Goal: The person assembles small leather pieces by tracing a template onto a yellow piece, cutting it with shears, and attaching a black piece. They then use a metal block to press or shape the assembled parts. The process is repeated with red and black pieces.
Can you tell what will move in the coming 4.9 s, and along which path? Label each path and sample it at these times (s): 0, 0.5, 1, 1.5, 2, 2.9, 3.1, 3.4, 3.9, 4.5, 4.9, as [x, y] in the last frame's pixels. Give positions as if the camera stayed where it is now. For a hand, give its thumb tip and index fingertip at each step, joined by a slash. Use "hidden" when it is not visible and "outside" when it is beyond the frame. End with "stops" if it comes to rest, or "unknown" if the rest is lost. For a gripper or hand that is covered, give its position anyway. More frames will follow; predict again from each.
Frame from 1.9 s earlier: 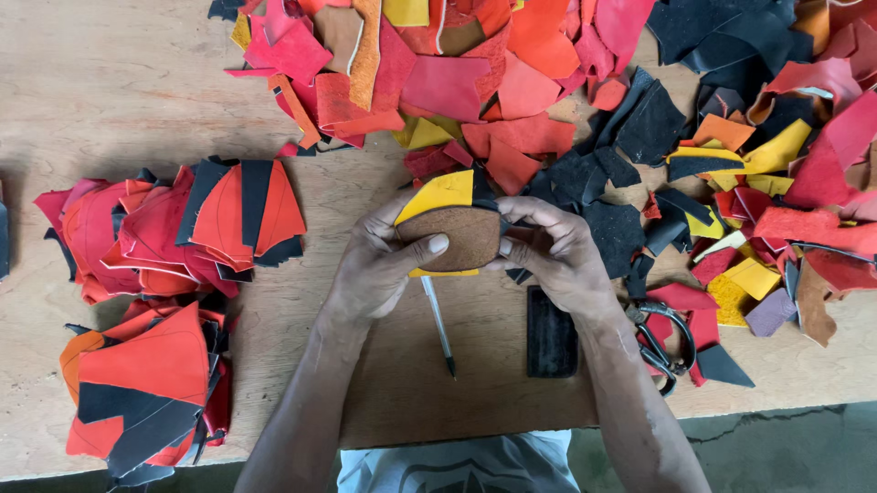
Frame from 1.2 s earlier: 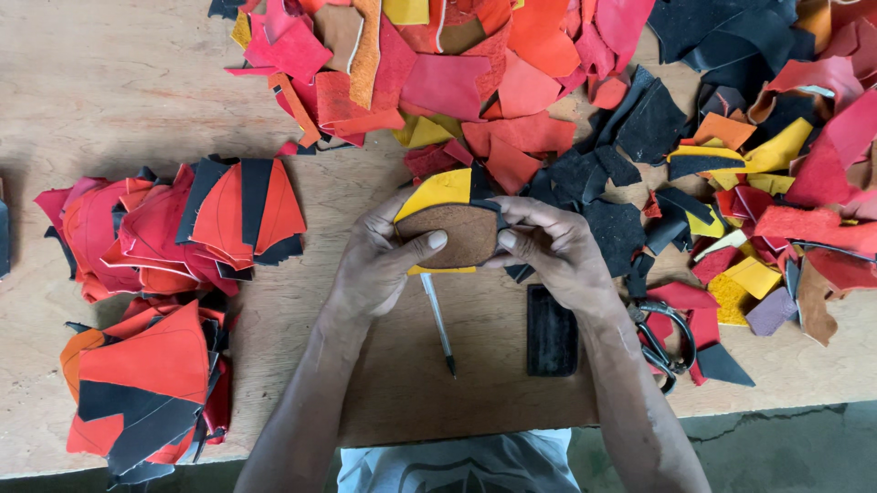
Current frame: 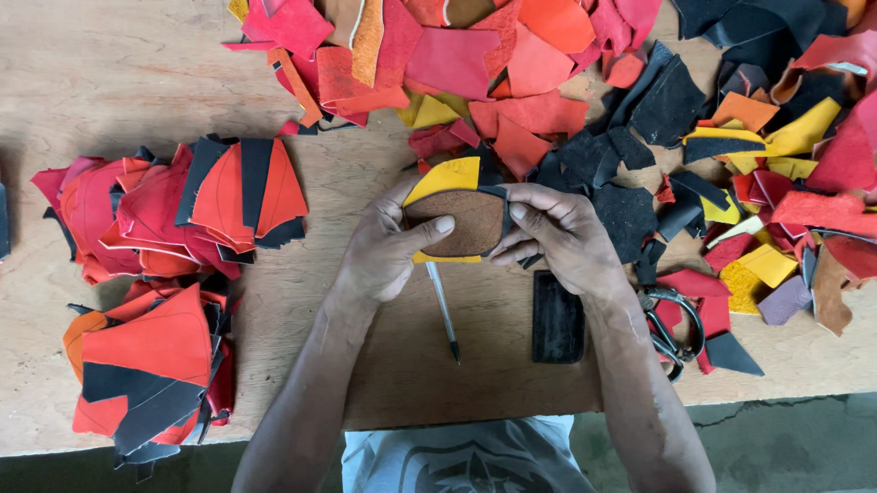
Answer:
brown leather template: [455, 223] [453, 221] [442, 239] [440, 249] [429, 262] [409, 284] [398, 282] [423, 291] [423, 294] stops
yellow leather piece: [447, 178] [446, 177] [434, 194] [431, 204] [452, 309] [397, 244] [384, 241] [413, 252] [414, 258] stops
small black leather piece: [495, 186] [492, 186] [486, 210] [482, 218] [481, 264] [454, 263] [445, 264] [462, 268] stops
white ballpoint pen: [443, 311] [443, 311] [443, 311] [443, 311] [443, 311] [443, 311] [431, 241] [502, 240] [487, 257] stops
left hand: [451, 225]/[452, 180] [452, 226]/[452, 176] [441, 242]/[439, 200] [436, 254]/[436, 215] [426, 320]/[468, 319] [408, 284]/[408, 248] [395, 286]/[393, 250] [423, 289]/[419, 257] [423, 289]/[421, 268] [419, 299]/[384, 244] [344, 248]/[339, 235]
right hand: [517, 208]/[496, 196] [517, 215]/[491, 195] [492, 253]/[476, 210] [472, 251]/[474, 221] [495, 295]/[498, 279] [466, 302]/[481, 257] [465, 307]/[468, 280] [523, 272]/[540, 260] [470, 343]/[446, 302] stops

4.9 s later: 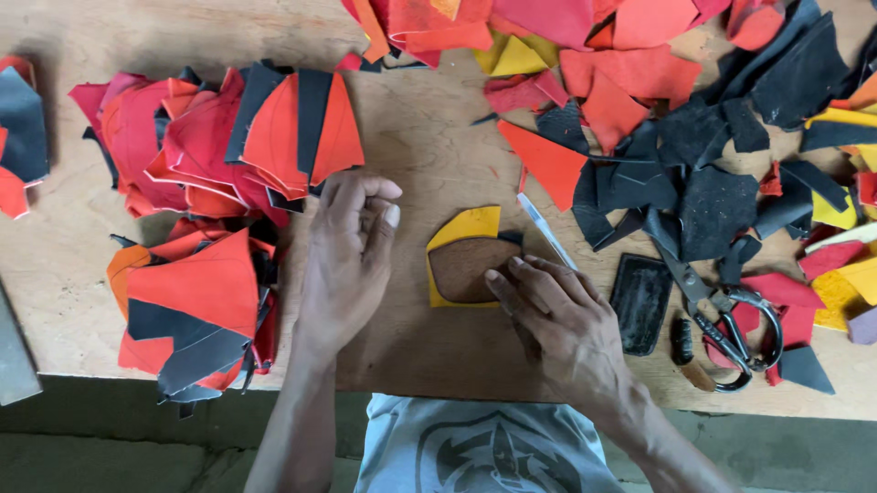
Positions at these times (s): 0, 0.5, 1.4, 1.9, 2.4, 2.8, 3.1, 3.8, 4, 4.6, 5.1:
left hand: [397, 206]/[393, 190] [459, 283]/[479, 253] [457, 305]/[490, 263] [471, 314]/[492, 273] [479, 311]/[492, 272] [480, 309]/[490, 271] [480, 309]/[491, 269] [481, 310]/[493, 270] [482, 309]/[495, 271] [477, 307]/[491, 269] [480, 315]/[481, 254]
right hand: [516, 322]/[492, 274] [529, 316]/[498, 273] [534, 272]/[533, 244] [527, 286]/[517, 232] [528, 286]/[516, 232] [528, 286]/[517, 232] [526, 288]/[517, 232] [526, 286]/[517, 231] [527, 287]/[518, 232] [524, 270]/[509, 253] [504, 263]/[498, 240]

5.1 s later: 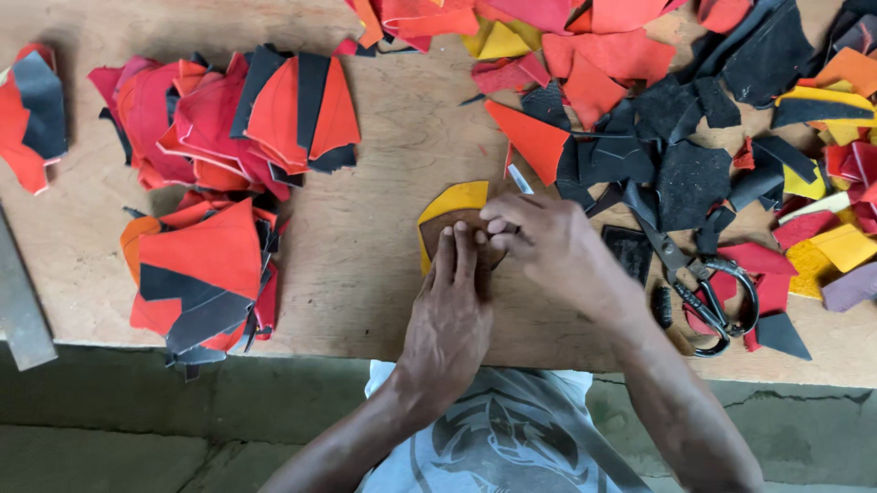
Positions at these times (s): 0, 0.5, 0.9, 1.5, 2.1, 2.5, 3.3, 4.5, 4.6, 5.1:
brown leather template: [459, 237] [467, 230] [470, 229] hidden hidden [453, 235] [466, 235] [467, 236] [467, 236] [477, 236]
yellow leather piece: [452, 201] [455, 198] [457, 196] [468, 192] [441, 257] [439, 254] [442, 209] [458, 201] [458, 200] [465, 193]
white ballpoint pen: [522, 182] [539, 206] [555, 107] [422, 224] [406, 201] [439, 169] [511, 183] [562, 194] [569, 200] [572, 202]
left hand: [473, 291]/[473, 232] [486, 293]/[483, 229] [496, 284]/[492, 228] [500, 301]/[488, 253] [499, 305]/[495, 252] [497, 301]/[491, 241] [491, 293]/[487, 229] [472, 293]/[481, 235] [471, 291]/[485, 234] [455, 265]/[487, 238]
right hand: [494, 238]/[487, 215] [559, 252]/[568, 234] [527, 194]/[530, 196] [429, 270]/[436, 245] [418, 239]/[425, 221] [431, 207]/[427, 195] [478, 213]/[471, 202] [522, 218]/[514, 202] [521, 219]/[521, 205] [523, 218]/[526, 205]

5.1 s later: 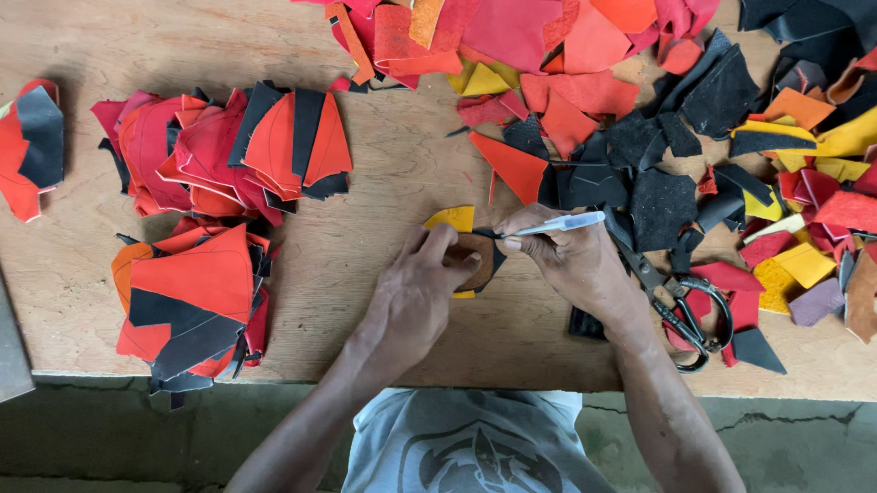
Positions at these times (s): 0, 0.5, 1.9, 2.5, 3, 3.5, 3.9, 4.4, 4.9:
small black leather piece: [495, 249] [493, 251] [492, 260] [490, 255] [486, 257] [488, 257] [489, 261] [495, 259] [499, 267]
white ballpoint pen: [554, 226] [554, 246] [551, 269] [516, 299] [496, 307] [559, 282] [603, 224] [517, 221] [488, 211]
left hand: [444, 288]/[474, 262] [443, 285]/[475, 258] [458, 277]/[473, 267] [440, 261]/[475, 256] [453, 267]/[474, 258] [457, 265]/[475, 259] [457, 301]/[475, 264] [455, 301]/[475, 265] [460, 290]/[471, 270]
right hand: [508, 242]/[510, 230] [511, 261]/[515, 247] [503, 285]/[501, 276] [491, 300]/[473, 287] [470, 305]/[451, 294] [507, 296]/[507, 281] [541, 257]/[555, 242] [559, 238]/[565, 215] [478, 279]/[486, 233]

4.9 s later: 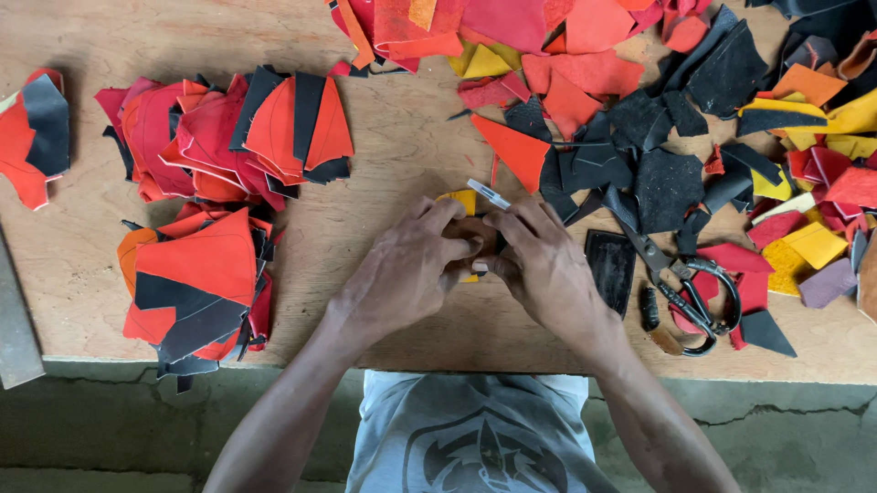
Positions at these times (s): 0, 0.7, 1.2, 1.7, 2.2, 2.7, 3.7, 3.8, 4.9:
brown leather template: [469, 240] [472, 257] [509, 296] stops
yellow leather piece: [460, 201] [460, 201] [458, 234] [459, 231] [458, 229] [459, 231] [458, 229] [457, 230] [402, 226]
small black leather piece: [499, 240] [475, 244] [475, 244] [475, 244] [475, 244] [475, 244] [475, 244] [475, 244] [503, 255]
white ballpoint pen: [491, 196] [491, 196] [507, 204] [577, 198] [524, 196] [515, 222] [518, 210] [521, 204] [488, 123]
left hand: [463, 276]/[475, 255] [455, 236]/[463, 225] [467, 268]/[462, 236] [465, 272]/[466, 239] [467, 275]/[467, 242] [465, 270]/[469, 238] [462, 271]/[469, 240] [463, 271]/[469, 244] [475, 235]/[487, 216]
right hand: [481, 264]/[488, 217] [495, 239]/[504, 233] [542, 231]/[549, 216] [526, 226]/[539, 215] [492, 212]/[499, 198] [491, 235]/[497, 220] [492, 225]/[498, 215] [494, 217]/[495, 206] [503, 258]/[498, 226]

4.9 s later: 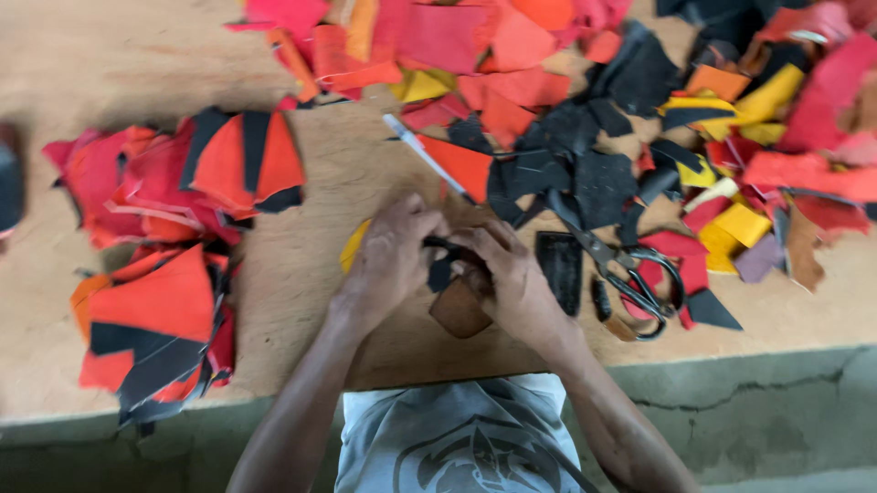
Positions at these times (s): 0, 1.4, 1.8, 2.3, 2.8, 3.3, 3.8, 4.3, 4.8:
yellow leather piece: [358, 246] [384, 267] stops
small black leather piece: [440, 263] [553, 202] [506, 140] [513, 20] outside [527, 22] [546, 12] stops
black-handled metal shears: [612, 267] [587, 252] [558, 230] [538, 193] [546, 166] [535, 183] stops
left hand: [436, 248]/[444, 230] [534, 203]/[531, 187] [485, 161]/[460, 144] [502, 87]/[500, 26] [523, 39]/outside [510, 75]/[514, 17] [523, 73]/[532, 7] [526, 74]/[535, 5] [528, 78]/[538, 7]
right hand: [462, 268]/[452, 237] [583, 285]/[593, 289] [533, 265]/[534, 249] [494, 227]/[495, 195] [496, 199]/[497, 174] [494, 208]/[499, 195] [500, 210]/[509, 201] [502, 207]/[511, 205] [505, 205]/[515, 206]

